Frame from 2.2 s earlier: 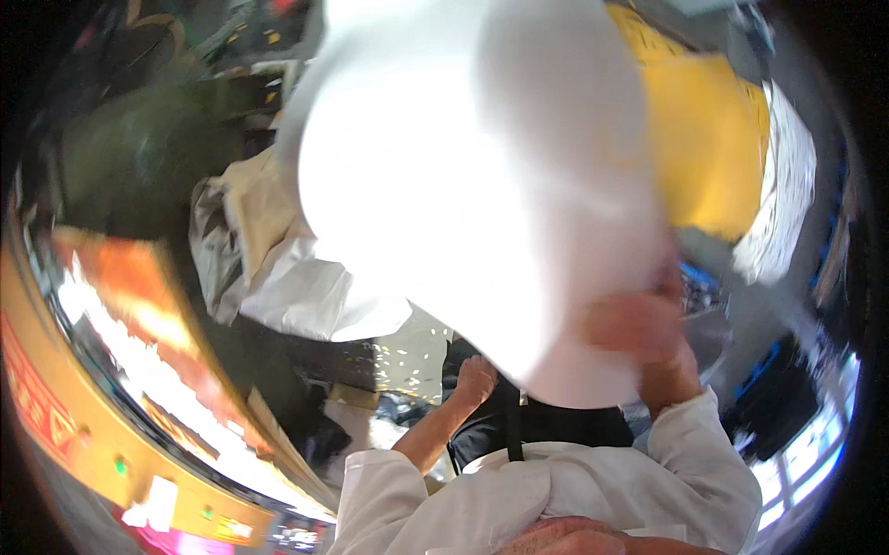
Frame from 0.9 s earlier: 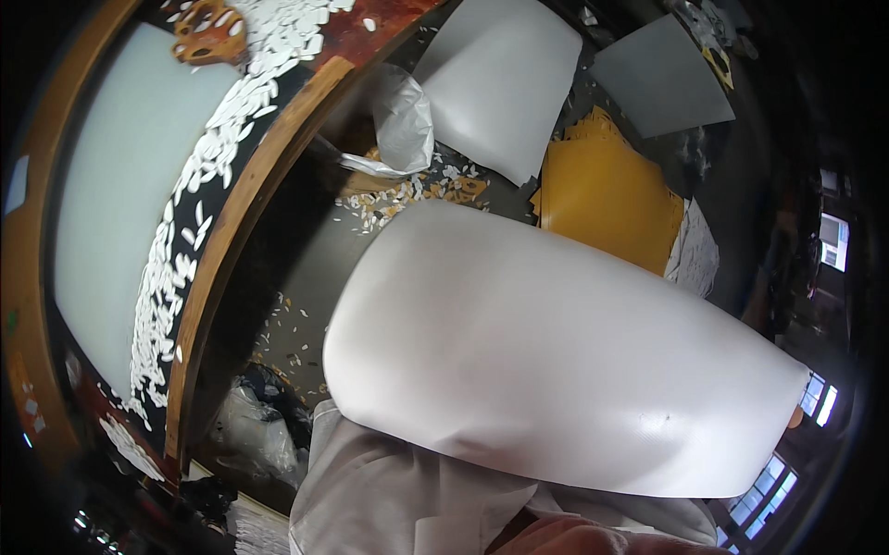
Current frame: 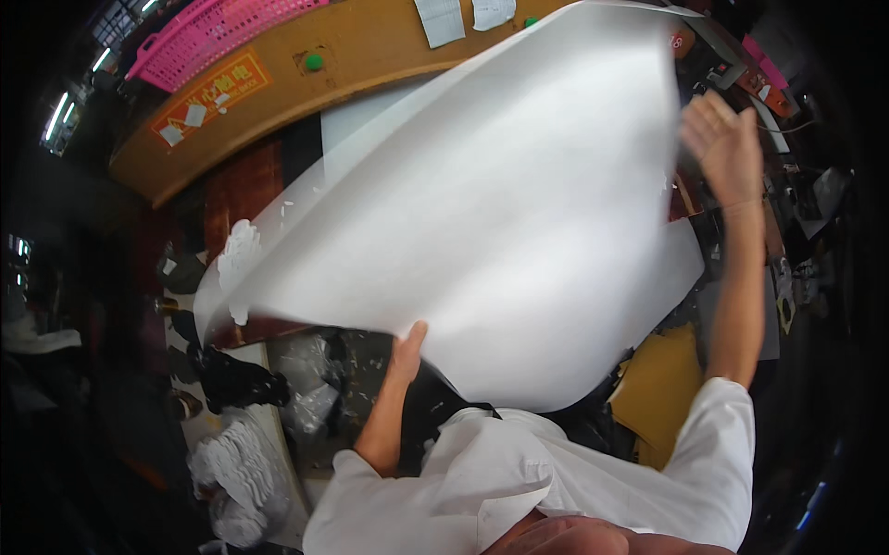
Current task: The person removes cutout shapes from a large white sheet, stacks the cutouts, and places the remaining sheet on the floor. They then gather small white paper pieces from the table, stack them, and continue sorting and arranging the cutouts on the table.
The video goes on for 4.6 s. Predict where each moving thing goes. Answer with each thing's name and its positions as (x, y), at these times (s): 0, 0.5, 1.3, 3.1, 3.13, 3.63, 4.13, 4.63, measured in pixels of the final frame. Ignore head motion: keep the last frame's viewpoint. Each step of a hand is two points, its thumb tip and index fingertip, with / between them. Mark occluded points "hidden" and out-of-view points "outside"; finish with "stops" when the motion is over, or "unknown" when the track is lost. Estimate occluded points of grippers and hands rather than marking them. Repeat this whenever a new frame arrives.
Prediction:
large white sheet: (486, 222) (450, 200) (459, 171) (377, 133) (362, 136) (355, 140) stops
wooden cutting die: (593, 140) (593, 140) (593, 140) (486, 152) (463, 154) (353, 169) (358, 164) (347, 165)
stack of white cutouts: (238, 268) (238, 268) (238, 268) (238, 268) (238, 268) (253, 274) (256, 276) (248, 272)
left hand: (420, 319)/(421, 310) (373, 294)/(385, 301) (372, 133)/(348, 130) (399, 195)/(388, 179) (378, 205)/(370, 193) (245, 235)/(242, 226) (250, 236)/(249, 229) (232, 230)/(232, 235)
right hand: (740, 133)/(709, 121) (597, 254)/(602, 253) (580, 139)/(579, 138) (508, 148)/(506, 145) (483, 160)/(482, 155) (382, 196)/(390, 174) (389, 192)/(395, 172) (381, 194)/(385, 176)

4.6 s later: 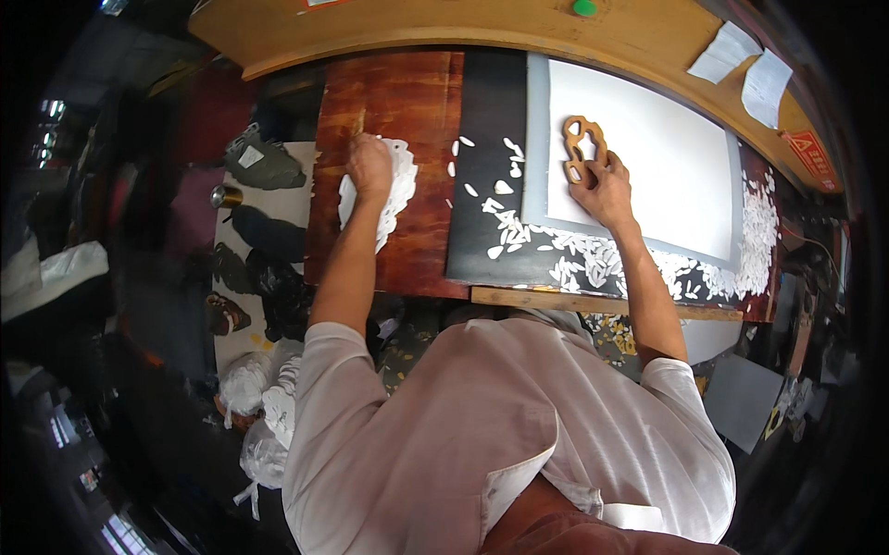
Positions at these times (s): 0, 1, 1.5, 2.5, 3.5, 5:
stack of white cutouts: (381, 190) (382, 191) (391, 190) (387, 196) (409, 220) (413, 226)
left hand: (377, 134)/(373, 138) (389, 132)/(381, 146) (388, 177)/(374, 161) (401, 245)/(342, 206) (411, 262)/(370, 231) (411, 248)/(369, 218)
right hand: (580, 184)/(588, 166) (582, 184)/(596, 161) (405, 149)/(394, 140) (405, 166)/(393, 146) (438, 213)/(402, 191) (439, 224)/(410, 205)

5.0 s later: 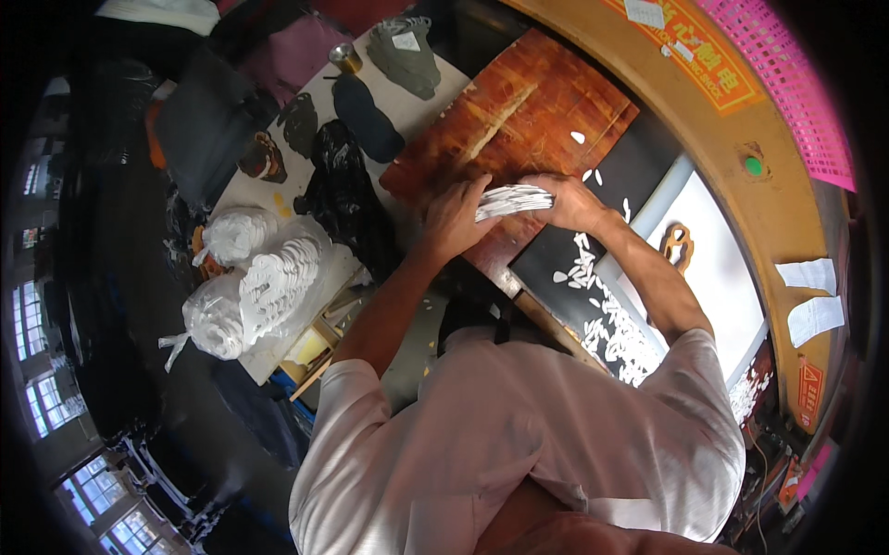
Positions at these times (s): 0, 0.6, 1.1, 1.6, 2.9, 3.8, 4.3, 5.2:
stack of white cutouts: (513, 201) (522, 211) (524, 179) (523, 200) (486, 178) (485, 178) (488, 187) (493, 197)
left hand: (496, 217)/(484, 167) (518, 234)/(502, 170) (496, 214)/(470, 160) (497, 216)/(483, 166) (469, 202)/(436, 177) (464, 206)/(429, 164) (469, 217)/(442, 180) (467, 220)/(449, 186)
right hand: (534, 216)/(522, 183) (543, 230)/(531, 184) (564, 202)/(550, 138) (550, 216)/(551, 170) (515, 170)/(525, 146) (519, 190)/(525, 138) (515, 196)/(515, 167) (519, 208)/(516, 180)

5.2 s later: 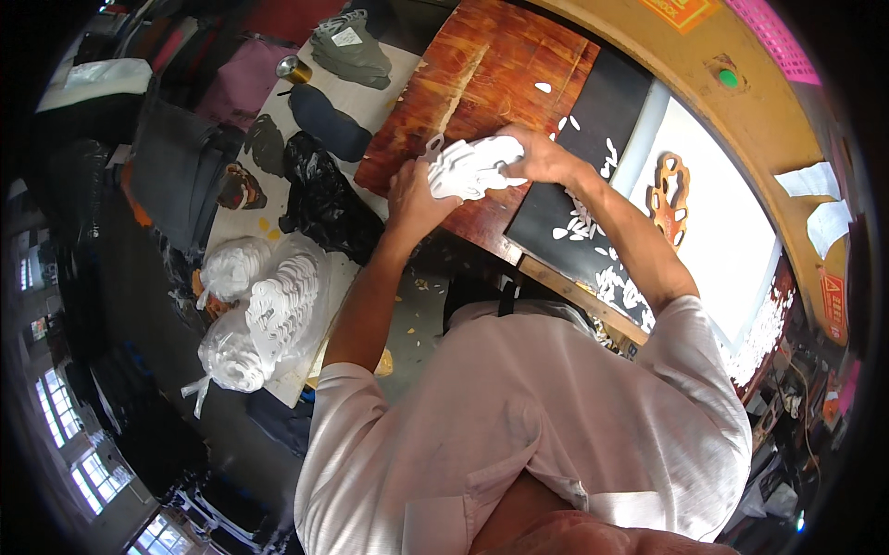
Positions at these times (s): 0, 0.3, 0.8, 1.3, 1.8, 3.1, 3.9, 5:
stack of white cutouts: (475, 166) (480, 194) (486, 178) (487, 189) (492, 187) (482, 183) (458, 163) (481, 180)
left hand: (455, 196)/(427, 167) (454, 217)/(447, 196) (459, 207)/(444, 182) (455, 214)/(448, 193) (455, 212)/(444, 186) (458, 216)/(446, 183) (451, 196)/(407, 172) (460, 196)/(451, 159)
right hand: (504, 172)/(494, 144) (514, 205)/(498, 160) (513, 157)/(505, 150) (513, 142)/(504, 142) (513, 146)/(503, 131) (512, 194)/(511, 155) (488, 171)/(478, 146) (502, 184)/(494, 153)

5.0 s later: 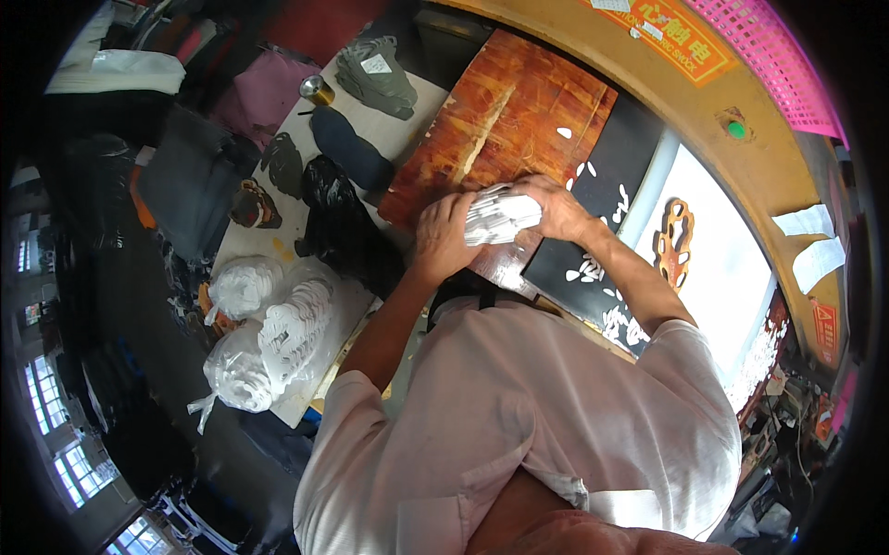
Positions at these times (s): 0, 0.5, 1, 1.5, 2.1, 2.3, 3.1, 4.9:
wooden cutting die: (674, 244) (674, 244) (674, 244) (674, 244) (677, 219) (676, 218) (671, 211) (733, 245)
stack of white cutouts: (500, 215) (487, 186) (485, 182) (449, 183) (465, 178) stops
sliding wooden press table with cutting mat: (635, 229) (635, 229) (635, 229) (635, 229) (635, 229) (635, 229) (635, 229) (747, 313)
left hand: (479, 230)/(473, 194) (475, 205)/(458, 160) (469, 190)/(446, 153) (464, 161)/(456, 138) (586, 254)/(595, 235) (578, 252)/(589, 238) (577, 254)/(584, 245) (686, 270)/(678, 264)
right hand: (520, 220)/(514, 189) (509, 204)/(496, 164) (533, 161)/(534, 152) (656, 265)/(659, 253) (658, 247)/(668, 230) (656, 233)/(668, 218) (647, 230)/(664, 217) (725, 289)/(728, 278)

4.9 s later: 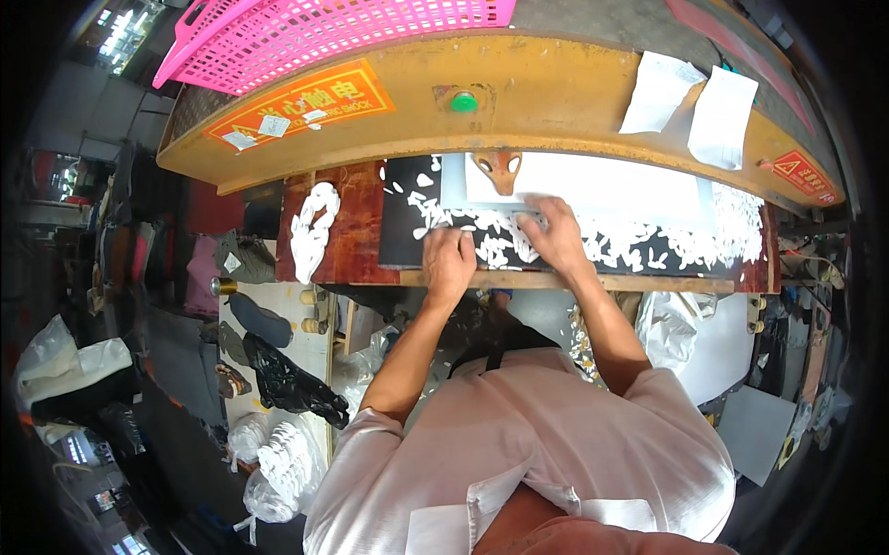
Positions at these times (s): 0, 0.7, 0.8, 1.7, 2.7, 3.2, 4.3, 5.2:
wooden cutting die: (497, 169) (560, 214) (569, 224) (569, 225) hidden hidden (501, 190) (558, 187)
sliding wooden press table with cutting mat: (528, 222) (526, 265) (526, 265) (526, 265) (503, 110) (508, 169) (475, 231) (475, 231)
left hand: (470, 231)/(462, 230) (487, 286)/(483, 258) (486, 286)/(482, 259) (482, 284)/(479, 258) (459, 161)/(456, 166) (490, 177)/(484, 179) (478, 224)/(479, 211) (498, 239)/(498, 224)
right hand: (521, 214)/(528, 199) (568, 221)/(566, 191) (567, 238)/(566, 207) (561, 264)/(560, 242) (648, 38)/(647, 32) (560, 184)/(563, 184) (500, 215)/(502, 187) (560, 223)/(563, 191)

